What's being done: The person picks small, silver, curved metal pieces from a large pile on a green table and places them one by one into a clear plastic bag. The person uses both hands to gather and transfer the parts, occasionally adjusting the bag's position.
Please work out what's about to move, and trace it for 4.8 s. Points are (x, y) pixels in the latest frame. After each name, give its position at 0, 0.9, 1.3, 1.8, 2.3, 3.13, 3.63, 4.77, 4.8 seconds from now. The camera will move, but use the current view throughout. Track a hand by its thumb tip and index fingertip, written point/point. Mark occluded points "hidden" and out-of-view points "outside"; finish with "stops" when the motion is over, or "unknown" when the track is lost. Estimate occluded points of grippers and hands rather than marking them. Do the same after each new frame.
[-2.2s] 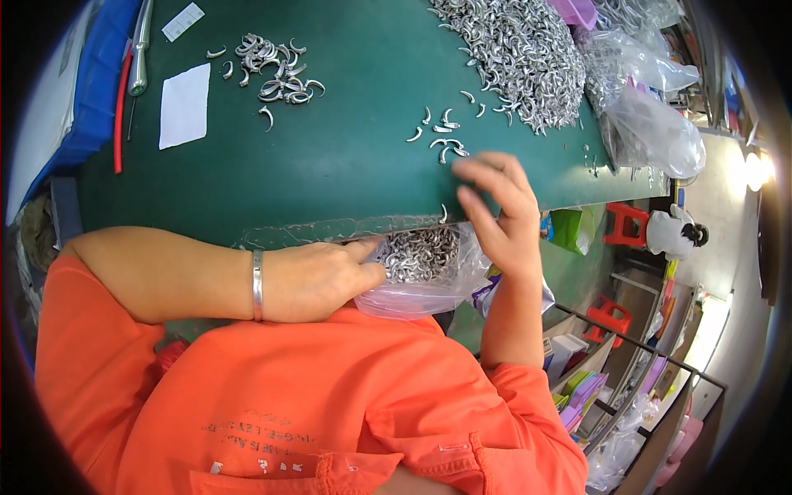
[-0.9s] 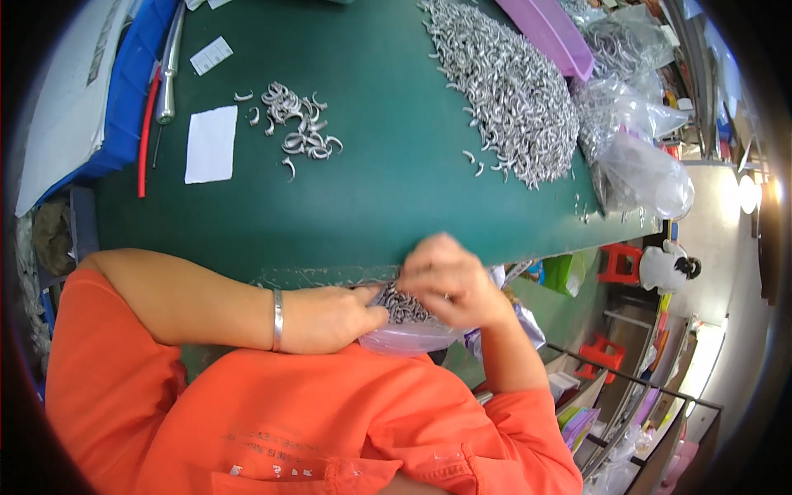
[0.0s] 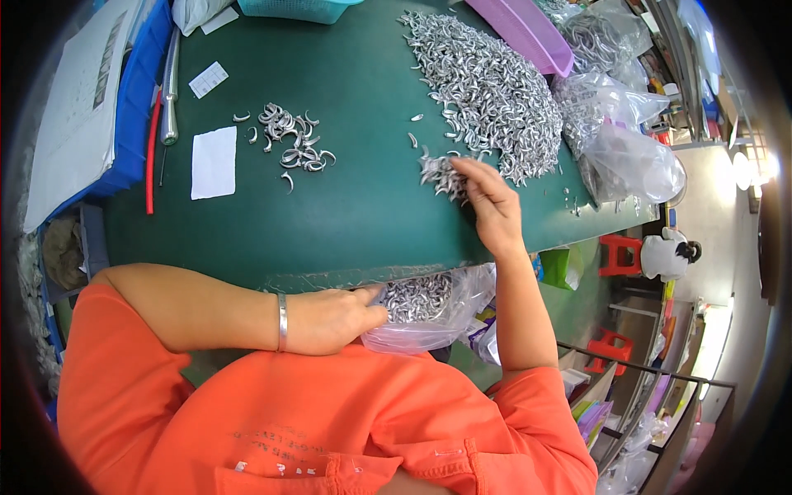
clear plastic bag of metal pieces: (423, 309) (417, 310) (418, 310) (413, 311) (414, 313) (416, 312) (405, 315) (414, 311) (414, 311)
right hand: (473, 178)/(462, 159) (477, 247)/(475, 237) (460, 240)/(467, 234) (441, 273)/(445, 264) (434, 273)/(444, 258) (442, 275)/(448, 260) (413, 282)/(413, 270) (439, 262)/(445, 255) (435, 269)/(442, 262)

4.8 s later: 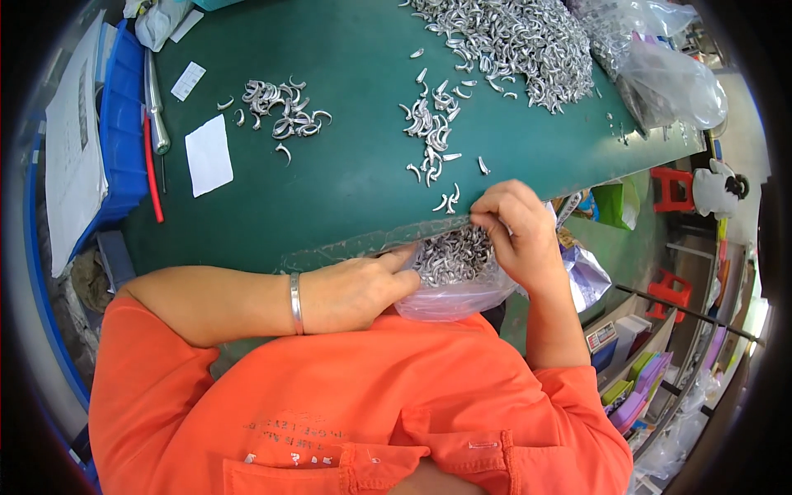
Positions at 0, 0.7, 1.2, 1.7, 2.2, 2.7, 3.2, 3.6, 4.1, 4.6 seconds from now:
small curved silver metal piece: hidden hidden hidden hidden hidden hidden hidden hidden (486, 177) (407, 134)
small curved silver metal piece: (441, 204) (441, 204) (441, 204) (441, 204) (437, 222) hidden hidden hidden hidden hidden
right hand: (473, 220)/(479, 211) (496, 196)/(497, 186) (503, 197)/(503, 190) (502, 190)/(505, 182) (453, 231)/(445, 209) (462, 160)/(458, 149) (476, 154)/(458, 141) (522, 192)/(508, 177) (497, 197)/(489, 179) (422, 134)/(415, 126)

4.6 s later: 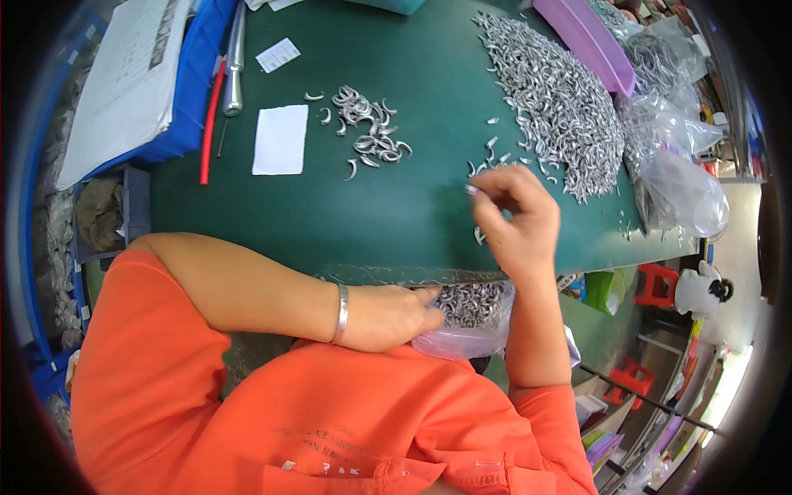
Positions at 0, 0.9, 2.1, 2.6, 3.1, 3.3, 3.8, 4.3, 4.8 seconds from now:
small curved silver metal piece: (471, 189) (388, 173) stops
left hand: (409, 332)/(423, 321) (407, 330)/(416, 321) (415, 335)/(424, 324) (408, 331)/(417, 322) (399, 327)/(411, 320) (397, 335)/(408, 322) (397, 332)/(407, 323) (393, 323)/(413, 319) (394, 323)/(411, 319)
right hand: (479, 193)/(477, 184) (517, 201)/(521, 195) (454, 114)/(439, 100) (545, 249)/(525, 221) (509, 248)/(517, 239) (520, 226)/(526, 222) (535, 252)/(539, 242) (514, 268)/(522, 260) (501, 283)/(505, 269)

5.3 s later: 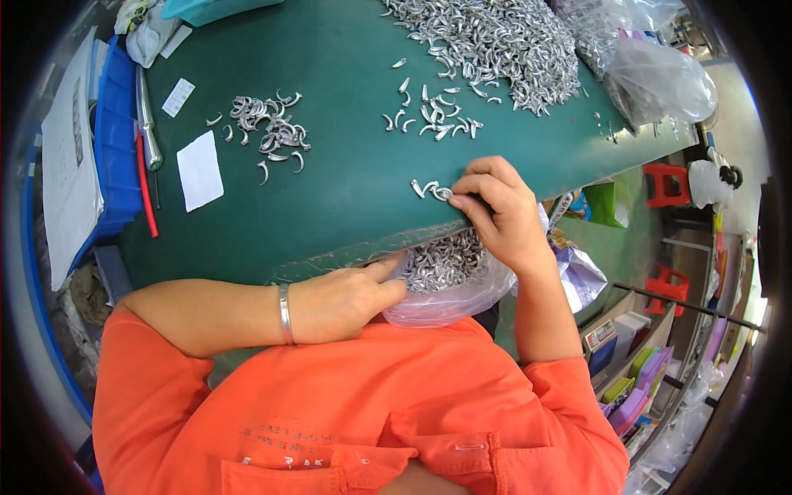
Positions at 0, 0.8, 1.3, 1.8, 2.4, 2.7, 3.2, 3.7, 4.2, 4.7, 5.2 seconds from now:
clear plastic bag of metal pieces: (445, 275) (437, 289) (447, 276) (447, 275) (445, 277) (436, 282) (439, 280) (432, 291) (447, 275) stops
left hand: (371, 308)/(385, 297) (380, 309)/(390, 298) (380, 306)/(392, 297) (378, 311)/(389, 299) (385, 310)/(389, 300) (387, 311)/(391, 300) (390, 310)/(393, 299) (387, 311)/(392, 301) (384, 309)/(389, 302) (374, 314)/(384, 302) (381, 311)/(389, 301)
right hand: (460, 200)/(462, 192) (434, 260)/(432, 253) (413, 165)/(391, 143) (496, 170)/(484, 153) (468, 222)/(465, 211) (452, 238)/(448, 229) (446, 216)/(445, 203) (440, 266)/(429, 248) (495, 150)/(483, 128) (467, 161)/(467, 148) (460, 177)/(462, 159)

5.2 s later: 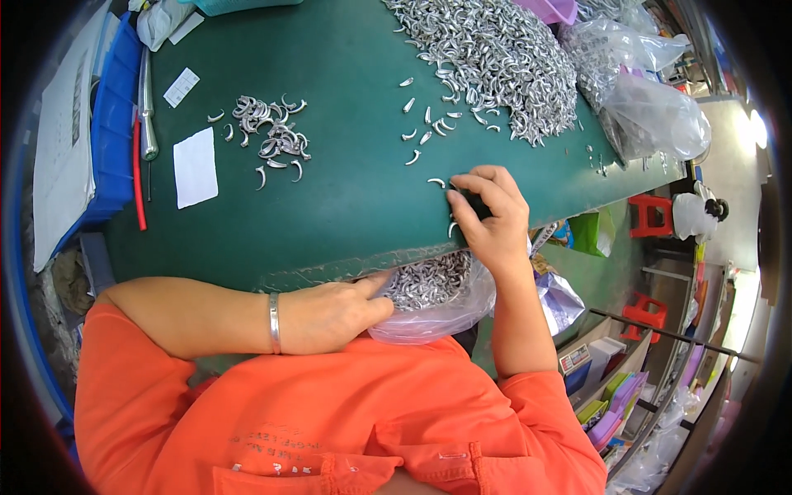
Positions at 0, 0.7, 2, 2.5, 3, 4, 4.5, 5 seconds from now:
small curved silver metal piece: hidden hidden (431, 160) (432, 163) (326, 142) stops
left hand: (364, 325)/(373, 316) (371, 327)/(387, 309) (363, 322)/(373, 311) (363, 325)/(374, 314) (368, 322)/(377, 313) (362, 331)/(373, 315) (367, 326)/(383, 311) (362, 325)/(372, 314)
right hand: (451, 200)/(455, 182) (373, 106)/(371, 102) (476, 239)/(475, 228) (438, 170)/(439, 165) (487, 187)/(477, 168) (439, 253)/(425, 237) (434, 100)/(427, 79) (514, 176)/(507, 154)

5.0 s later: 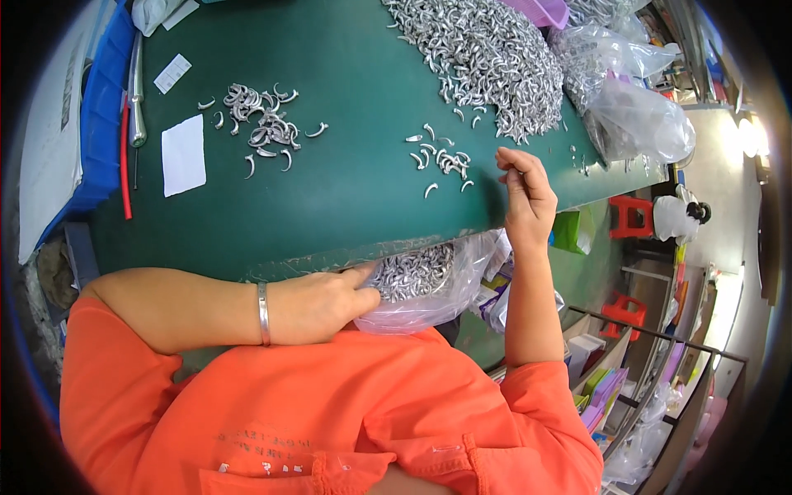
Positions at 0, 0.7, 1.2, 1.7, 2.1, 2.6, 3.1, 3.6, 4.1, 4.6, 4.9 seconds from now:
clear plastic bag of metal pieces: (418, 285) (404, 292) (417, 285) (418, 287) (417, 287) (427, 286) (422, 284) (416, 285) stops
right hand: (499, 172)/(492, 151) (434, 257)/(429, 249) (469, 198)/(462, 191) (471, 202)/(467, 191) (438, 185)/(438, 171) (380, 57)/(369, 54) (473, 163)/(455, 142) (461, 232)/(461, 216) (439, 216)/(438, 203) (455, 194)/(450, 176) (432, 224)/(402, 209)

